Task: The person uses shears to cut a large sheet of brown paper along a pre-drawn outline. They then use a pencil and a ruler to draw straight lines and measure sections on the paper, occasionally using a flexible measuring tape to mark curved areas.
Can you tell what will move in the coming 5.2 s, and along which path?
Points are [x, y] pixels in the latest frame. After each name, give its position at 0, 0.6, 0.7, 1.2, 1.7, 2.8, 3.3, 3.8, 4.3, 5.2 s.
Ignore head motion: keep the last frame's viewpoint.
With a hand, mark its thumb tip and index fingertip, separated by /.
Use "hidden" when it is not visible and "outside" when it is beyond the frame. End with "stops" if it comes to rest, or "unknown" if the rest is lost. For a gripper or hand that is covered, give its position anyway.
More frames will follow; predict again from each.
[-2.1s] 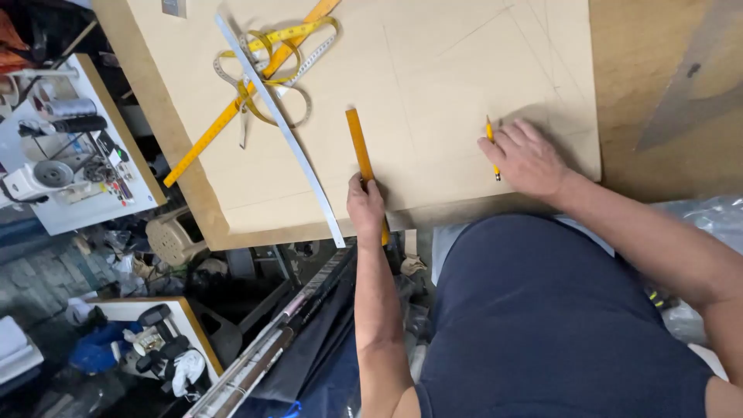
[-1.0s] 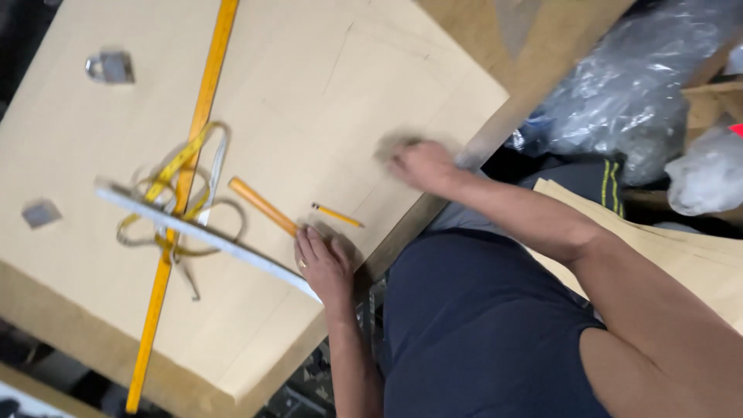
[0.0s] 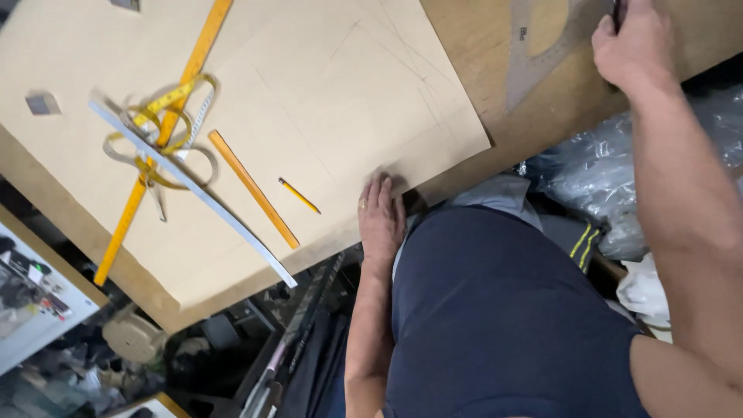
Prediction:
large black-handled shears: [618, 12] [428, 153] [426, 157] [491, 144] [509, 133] [500, 123] [501, 121] [500, 121] [491, 113] [480, 104]
clear triangular set square: [543, 41] [543, 41] [543, 41] [551, 36] [559, 22] outside stops
large brown paper sheet: [244, 122] [244, 122] [244, 122] [244, 122] [244, 122] [314, 147] [309, 144] [308, 141] [305, 136] [301, 132]
left hand: [398, 198]/[389, 179] [451, 204]/[453, 194] [452, 205]/[447, 207] [528, 185]/[528, 191] [560, 152]/[555, 156] [549, 147]/[546, 139] [549, 147]/[548, 140] [549, 148]/[551, 143] [539, 135]/[538, 129] [529, 128]/[529, 126]
right hand: [608, 19]/[617, 19] [436, 162]/[433, 164] [455, 116]/[448, 124] [500, 77]/[486, 47] [486, 59]/[485, 65] [460, 80]/[464, 89] [458, 76]/[469, 85] [458, 73]/[463, 82] [457, 71]/[465, 80] [456, 66]/[459, 75]

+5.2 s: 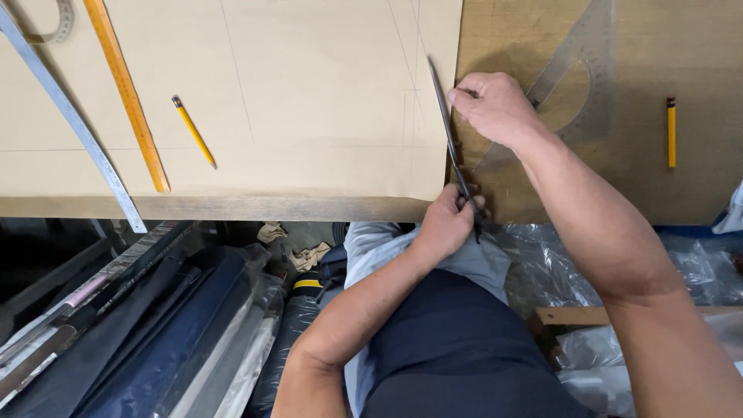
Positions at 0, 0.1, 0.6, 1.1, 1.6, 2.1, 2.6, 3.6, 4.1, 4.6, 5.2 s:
large black-handled shears: [452, 149] [449, 141] [448, 136] [443, 115] [440, 106] [436, 94] [429, 72] [431, 67] [426, 47] [424, 36] outside
large brown paper sheet: [218, 93] [217, 90] [217, 86] [212, 84] [209, 81] [205, 72] [203, 71] [203, 67] [198, 65] [196, 57] outside
left hand: [479, 198]/[479, 195] [478, 191]/[474, 195] [477, 186]/[477, 183] [479, 164]/[477, 168] [476, 160]/[473, 160] [465, 152]/[468, 153] [461, 134]/[460, 138] [467, 129]/[464, 135] [463, 104]/[462, 115] [460, 95]/[461, 105] outside
right hand: [453, 96]/[450, 108] [453, 96]/[452, 109] [453, 95]/[453, 112] [454, 100]/[452, 109] [455, 98]/[452, 107] [453, 67]/[452, 82] [454, 66]/[453, 82] [459, 69]/[454, 79] [461, 69]/[457, 79] [459, 69]/[457, 80] [636, 51]/[627, 42]

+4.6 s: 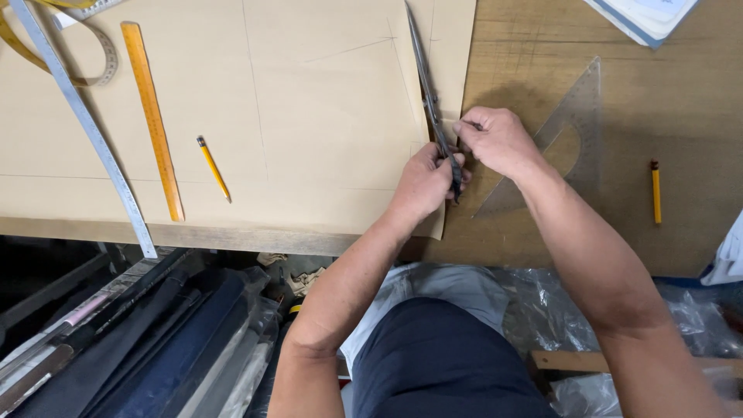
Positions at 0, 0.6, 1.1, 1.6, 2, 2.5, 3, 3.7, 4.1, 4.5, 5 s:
large black-handled shears: [431, 107] [470, 29] outside [563, 95] [311, 69] [386, 7] [513, 68] [496, 144] stops
clear triangular set square: [562, 149] [566, 159] [586, 164] stops
large brown paper sheet: [226, 114] outside stops
brown paper offcut: hidden hidden [460, 67] [460, 67] [463, 46] [503, 49] [513, 217] [514, 353] [474, 367] [425, 298] hidden
left hand: [461, 154]/[462, 161] [550, 31]/[547, 23] outside [562, 162]/[545, 136] [256, 132]/[274, 127] [291, 32]/[292, 35] [422, 102]/[426, 98] [485, 261]/[499, 242] [438, 273]/[461, 260] [291, 225]/[308, 198] [196, 174]/[201, 149]
right hand: [461, 128]/[460, 137] [621, 124]/[612, 114] [617, 175]/[611, 167] [580, 146]/[593, 111] [446, 97]/[458, 89] [467, 108]/[464, 94] [439, 219]/[439, 208] [488, 264]/[483, 250] [468, 237]/[443, 221] [431, 260]/[416, 255] [363, 269]/[378, 267]

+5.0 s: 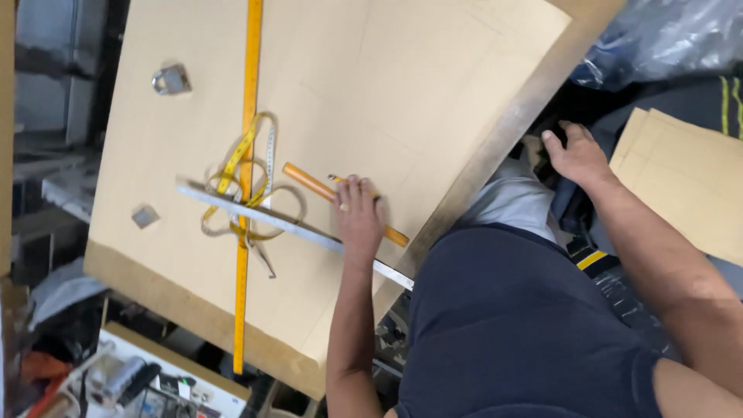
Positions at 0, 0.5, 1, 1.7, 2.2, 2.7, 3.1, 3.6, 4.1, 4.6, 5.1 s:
large brown paper sheet: [296, 145] [296, 145] [301, 131] [303, 139] [309, 133] stops
left hand: [380, 198]/[367, 180] [386, 184]/[374, 167] [647, 259]/[646, 249] outside outside outside outside outside outside outside outside
right hand: [549, 129]/[561, 122] [530, 7]/outside outside outside outside [487, 6]/outside outside outside outside outside outside

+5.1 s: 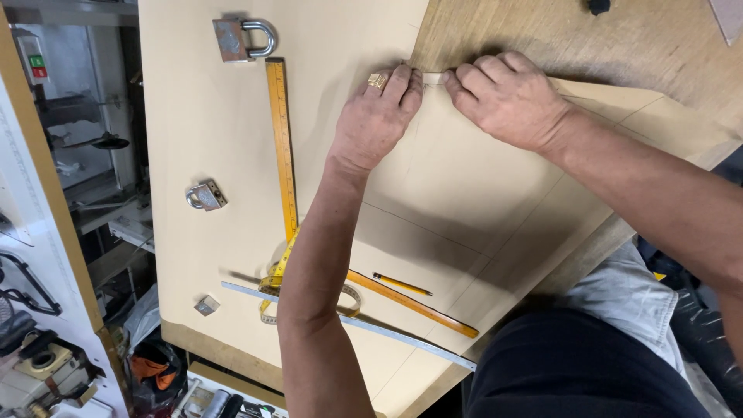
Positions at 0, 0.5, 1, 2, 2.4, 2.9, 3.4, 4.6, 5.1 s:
large brown paper sheet: [354, 211] [359, 202] [358, 196] [336, 228] [341, 241] [372, 263] stops
left hand: [405, 87]/[416, 76] [407, 81]/[417, 74] [401, 81]/[412, 77] [402, 106]/[403, 70] [434, 79]/[405, 64] [497, 57]/[409, 64] [492, 55]/[409, 62] [415, 49]/[396, 74] [442, 70]/[438, 70]
right hand: [460, 83]/[447, 76] [548, 79]/[538, 76] [574, 84]/[555, 83] [573, 99]/[553, 83] [591, 91]/[560, 75] [579, 84]/[562, 80] [582, 81]/[563, 77] [600, 80]/[566, 76] [598, 80]/[566, 77]

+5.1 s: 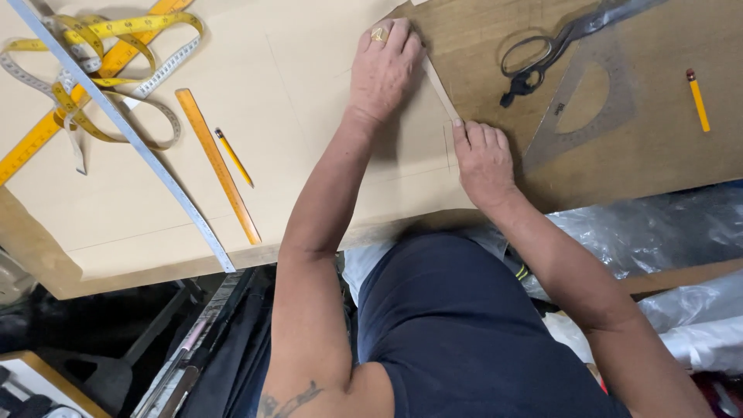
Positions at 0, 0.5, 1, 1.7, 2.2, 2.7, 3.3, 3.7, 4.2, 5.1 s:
large black-handled shears: [575, 31] [575, 31] [575, 31] [575, 31] [575, 31] [576, 65] [421, 186] [413, 191] [422, 190] [424, 187]
large brown paper sheet: [238, 116] [242, 118] [243, 123] [242, 126] [247, 104] [250, 73] [271, 78] [278, 73] [280, 77] [287, 76]
left hand: [413, 43]/[412, 39] [435, 61]/[419, 52] [439, 82]/[418, 43] [456, 114]/[418, 40] [433, 43]/[434, 27] [510, 71]/[513, 67] [353, 212]/[362, 199] [348, 213]/[352, 208] [352, 212]/[357, 205] [352, 208]/[357, 204]
right hand: [466, 139]/[457, 123] [466, 135]/[458, 122] [465, 136]/[457, 122] [467, 139]/[460, 127] [469, 142]/[464, 131] [462, 153]/[455, 147] [452, 143]/[458, 142] [454, 133]/[458, 136] stops

